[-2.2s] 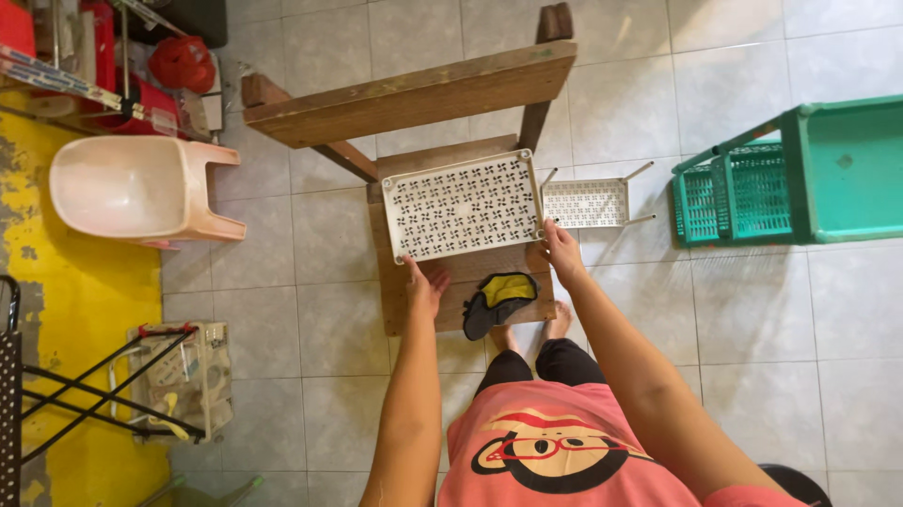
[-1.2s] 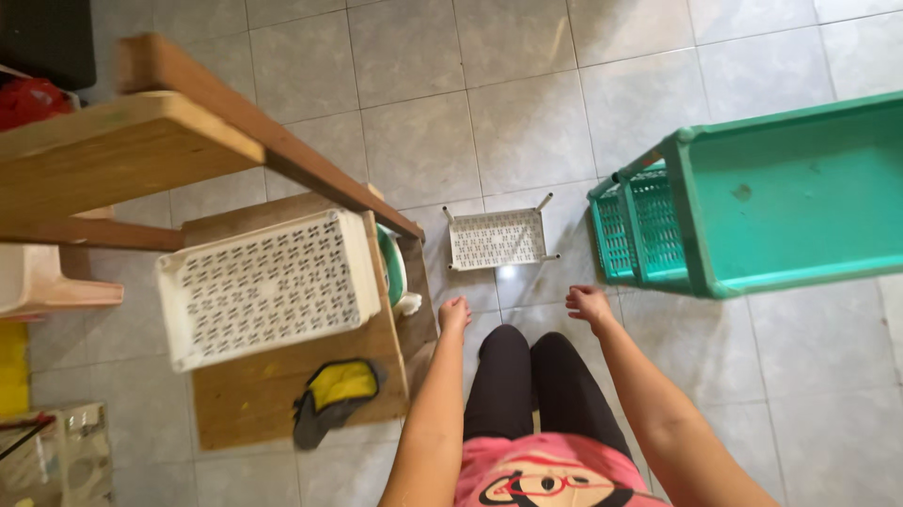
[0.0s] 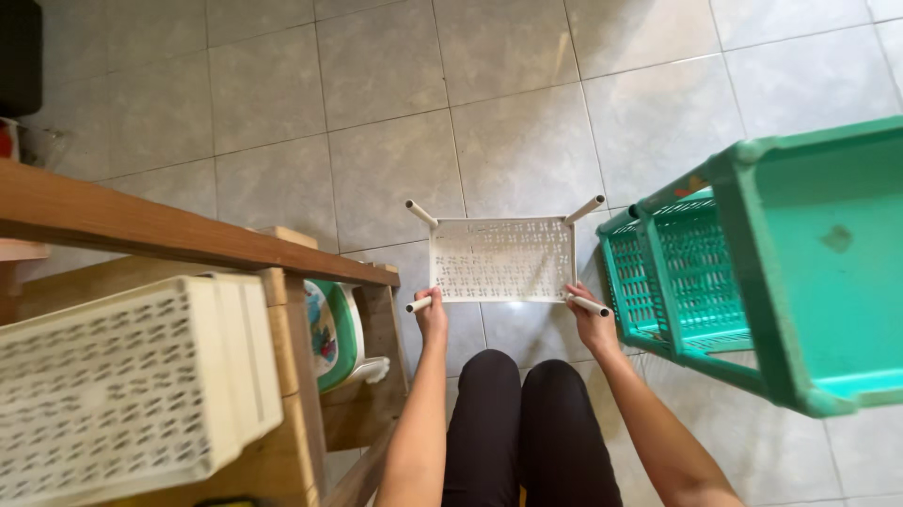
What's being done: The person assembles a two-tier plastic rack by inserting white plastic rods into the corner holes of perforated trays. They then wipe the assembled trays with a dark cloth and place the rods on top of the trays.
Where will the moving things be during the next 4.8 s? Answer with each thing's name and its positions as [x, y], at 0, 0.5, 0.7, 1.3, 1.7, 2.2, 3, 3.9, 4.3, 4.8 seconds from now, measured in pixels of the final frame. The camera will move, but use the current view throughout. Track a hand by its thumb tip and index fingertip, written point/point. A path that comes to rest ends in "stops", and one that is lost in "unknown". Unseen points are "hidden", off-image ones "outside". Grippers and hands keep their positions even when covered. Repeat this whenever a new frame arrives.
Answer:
white perforated plastic tray: [502, 259] [599, 290] [562, 356] outside outside [172, 499] [168, 506] [172, 497] [182, 487] outside
white plastic rod: [587, 304] [889, 425] outside outside outside outside outside outside outside outside
white plastic rod: [586, 210] outside outside [159, 392] [132, 451] [143, 435] stops
white plastic rod: [420, 303] [426, 411] [328, 482] outside outside outside stops
white plastic rod: [422, 214] [407, 181] [278, 164] outside outside outside stops
left hand: [436, 287]/[435, 291] [459, 341]/[448, 344] [394, 428]/[368, 411] outside outside outside/[296, 488] outside/[299, 498] outside/[296, 489] outside/[302, 482] outside/[262, 499]
right hand: [570, 305]/[570, 290] [781, 378]/[776, 350] [833, 467]/[824, 414] outside outside outside outside outside outside outside/[63, 491]

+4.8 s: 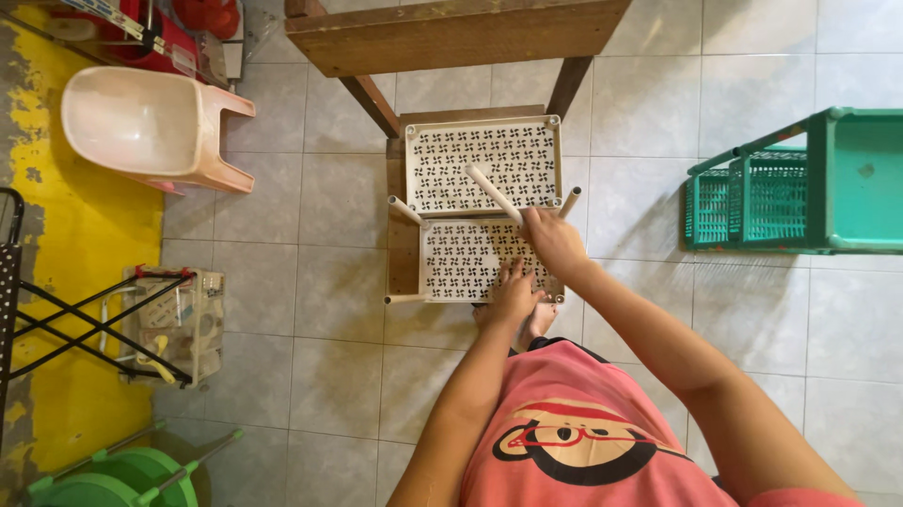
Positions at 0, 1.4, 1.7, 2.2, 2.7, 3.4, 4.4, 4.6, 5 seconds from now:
white plastic rod: [569, 203] [572, 218] [579, 217] [578, 222] [597, 207] [492, 169] [481, 178] stops
left hand: [543, 292]/[536, 269] [572, 260]/[556, 222] [572, 262]/[555, 220] [569, 263]/[550, 222] [571, 263]/[551, 222] [447, 183]/[481, 173] [459, 188]/[459, 181] [369, 217]/[381, 212] [420, 278]/[419, 272]
right hand: [522, 230]/[530, 221] [571, 227]/[568, 221] [572, 227]/[576, 225] [566, 230]/[572, 228] [567, 217]/[578, 218] [501, 172]/[499, 163] [474, 222]/[472, 216] [457, 268]/[455, 262] [413, 312]/[407, 300]

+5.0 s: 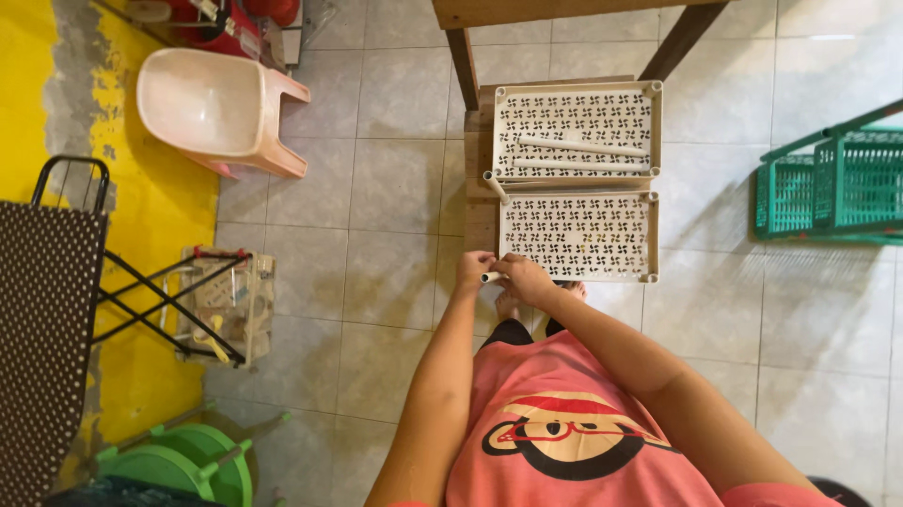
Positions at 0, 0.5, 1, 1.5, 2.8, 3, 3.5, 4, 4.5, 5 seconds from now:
white plastic rod: [492, 277] [491, 282] [489, 282] [492, 277] [579, 147] stops
white plastic rod: [497, 187] [497, 187] [497, 187] [497, 187] [497, 187] [497, 187] [496, 196] [496, 198] [507, 144] [561, 145]
left hand: [499, 252]/[497, 247] [506, 255]/[498, 250] [506, 257]/[497, 253] [512, 257]/[503, 252] [561, 192]/[559, 185] [516, 216]/[511, 210] [502, 208]/[501, 210] [503, 203]/[504, 208] [503, 204]/[494, 201] [544, 161]/[524, 125]
right hand: [498, 284]/[492, 272] [501, 288]/[497, 270] [491, 297]/[497, 274] [497, 285]/[496, 267] [568, 164]/[567, 158] [524, 193]/[516, 170] [499, 202]/[501, 194] [493, 199]/[501, 191] [505, 157]/[517, 146] [583, 145]/[582, 135]

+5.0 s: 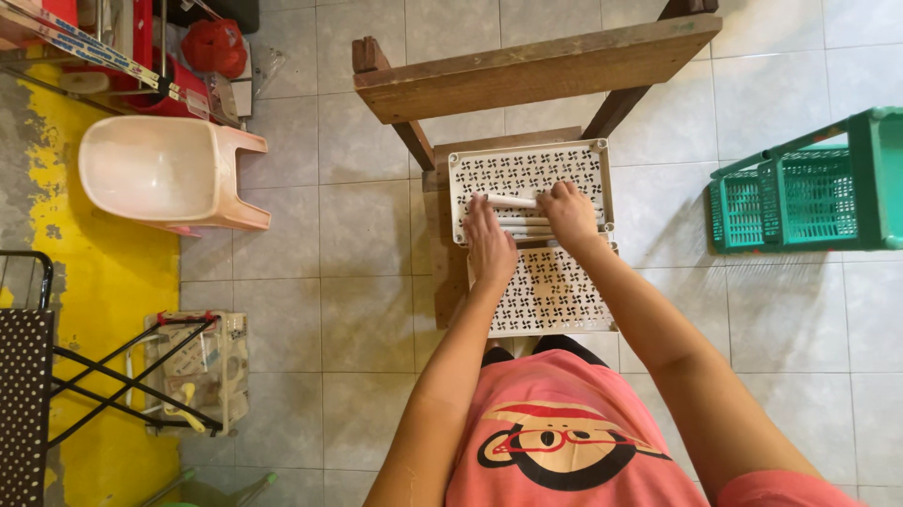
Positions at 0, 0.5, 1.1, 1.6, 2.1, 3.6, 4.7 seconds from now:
white perforated plastic tray: [545, 290] [545, 290] [543, 292] [557, 253] [534, 195] [580, 198] [580, 198]
white plastic rod: [522, 203] [529, 204] [544, 219] stops
dark grey and yellow cloth: hidden hidden hidden [563, 314] [563, 314] [642, 261] [656, 262]
left hand: [505, 228]/[482, 197] [511, 234]/[486, 202] [487, 306]/[466, 294] [476, 276]/[465, 256] [451, 222]/[449, 198] [612, 257]/[602, 260] [623, 252]/[616, 254]
right hand: [542, 208]/[540, 198] [552, 216]/[542, 205] [610, 288]/[622, 272] [655, 251]/[660, 244] [617, 197]/[621, 183] [694, 269]/[693, 256] [678, 252]/[669, 242]

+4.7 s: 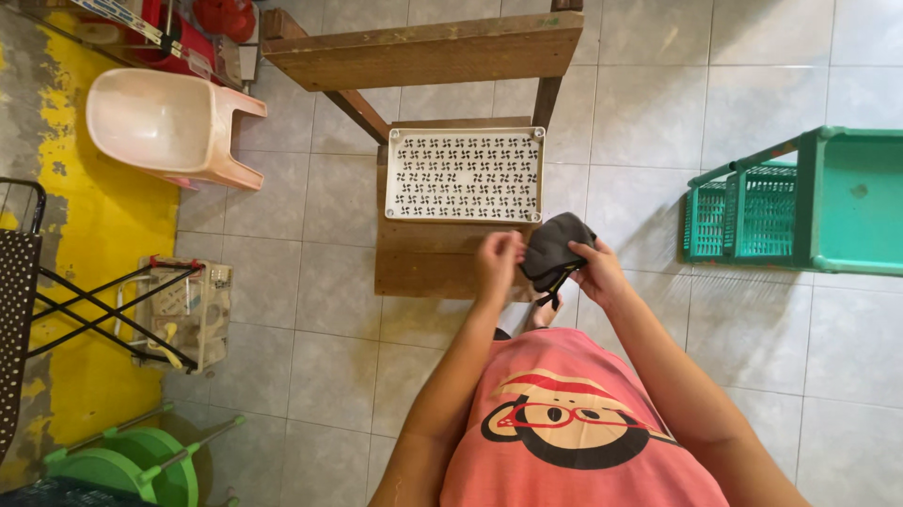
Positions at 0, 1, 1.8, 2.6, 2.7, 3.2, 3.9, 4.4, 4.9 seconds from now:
white perforated plastic tray: [464, 176] [528, 190] [599, 207] [558, 181] [566, 180] [543, 179] [593, 202] [542, 192] [563, 199]
dark grey and yellow cloth: [556, 249] [538, 194] [530, 199] [545, 232] [529, 223] [572, 235] [552, 148] [615, 159] [589, 169]
left hand: [519, 235]/[520, 237] [509, 251]/[514, 235] [553, 263]/[560, 241] [510, 228]/[537, 226] [500, 221]/[538, 222] [483, 215]/[519, 205] [544, 259]/[559, 259] [507, 253]/[525, 232] [521, 259]/[540, 243]
right hand: [572, 241]/[569, 231] [529, 243]/[525, 208] [525, 218]/[505, 198] [539, 246]/[528, 234] [525, 242]/[515, 223] [573, 253]/[555, 237] [538, 187]/[521, 149] [611, 191]/[606, 152] [588, 203]/[576, 175]

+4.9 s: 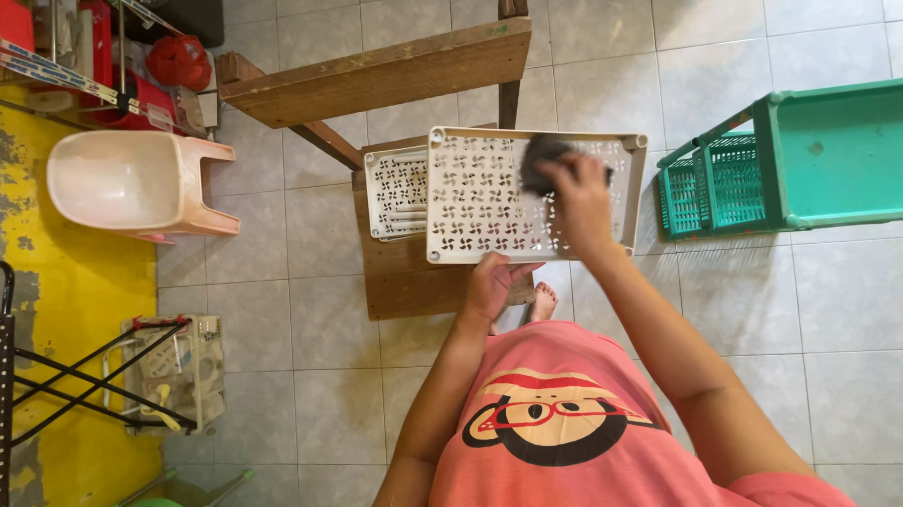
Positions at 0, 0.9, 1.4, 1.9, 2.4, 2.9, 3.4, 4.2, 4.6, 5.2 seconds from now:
white perforated plastic tray: [533, 196] [522, 181] [477, 183] [479, 181] [522, 195] [547, 169] [529, 212] [541, 211] [569, 211] [563, 220]
dark grey and yellow cloth: [553, 163] [574, 156] [558, 229] [554, 233] [530, 280] [509, 270] [574, 226] [582, 212] [507, 220] [534, 216]
left hand: [502, 259]/[519, 241] [479, 235]/[490, 220] [415, 212]/[423, 199] [417, 205]/[425, 195] [474, 206]/[478, 206] [505, 243]/[491, 227] [450, 219]/[454, 222] [458, 225]/[461, 227] [488, 245]/[479, 227] [480, 248]/[472, 228]
right hand: [558, 196]/[542, 171] [587, 184]/[574, 161] [567, 239]/[558, 236] [562, 246]/[554, 244] [537, 296]/[528, 285] [501, 284]/[508, 264] [584, 240]/[575, 233] [595, 223]/[591, 210] [517, 249]/[497, 221] [544, 246]/[519, 219]

